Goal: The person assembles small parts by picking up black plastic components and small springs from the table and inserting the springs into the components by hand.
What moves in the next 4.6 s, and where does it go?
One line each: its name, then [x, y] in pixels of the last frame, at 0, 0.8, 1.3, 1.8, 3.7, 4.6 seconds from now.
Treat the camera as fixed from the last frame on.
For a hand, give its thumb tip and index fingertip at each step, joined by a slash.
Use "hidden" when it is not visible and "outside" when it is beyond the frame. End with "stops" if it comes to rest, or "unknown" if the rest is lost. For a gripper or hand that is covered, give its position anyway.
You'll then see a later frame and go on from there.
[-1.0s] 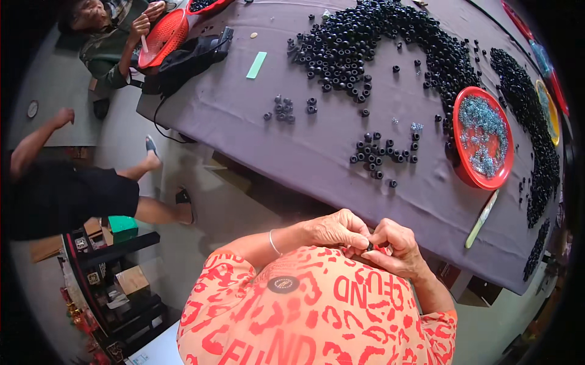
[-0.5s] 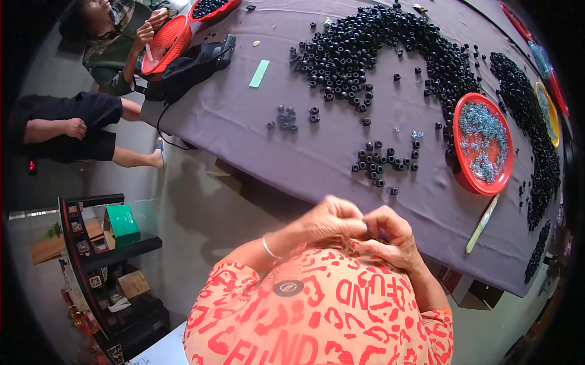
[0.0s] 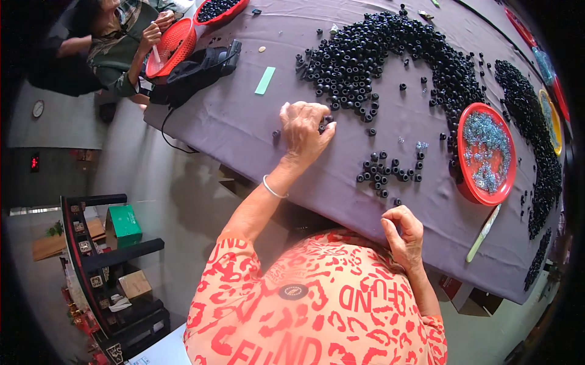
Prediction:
black plastic ring component: hidden hidden hidden hidden [372, 184] [378, 203]
small metal spring: hidden hidden hidden hidden [396, 199] [381, 205]
left hand: [330, 124]/[324, 117] [313, 130]/[306, 119] [264, 164]/[261, 164] [256, 175]/[253, 174] [364, 181]/[371, 176] [370, 202]/[380, 193]
right hand: [383, 222]/[386, 219] [387, 219]/[388, 218] [387, 217]/[388, 216] [385, 218]/[386, 217] [398, 204]/[400, 200] [384, 211]/[388, 207]

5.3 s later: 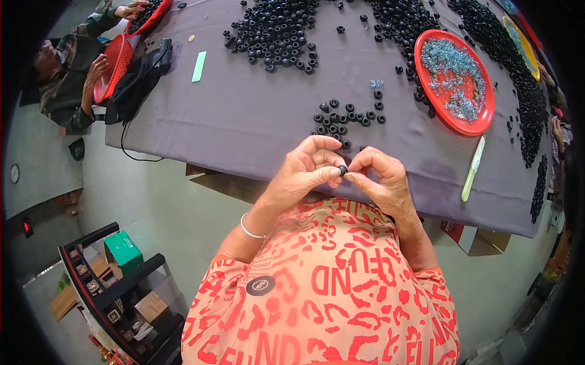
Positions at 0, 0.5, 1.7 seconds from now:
black plastic ring component: [343, 170] [343, 193] [318, 160]
left hand: [336, 169]/[337, 146] [338, 192]/[344, 172] [310, 156]/[318, 159]
right hand: [349, 176]/[354, 170] [345, 202]/[345, 188] [381, 62]/[377, 52]

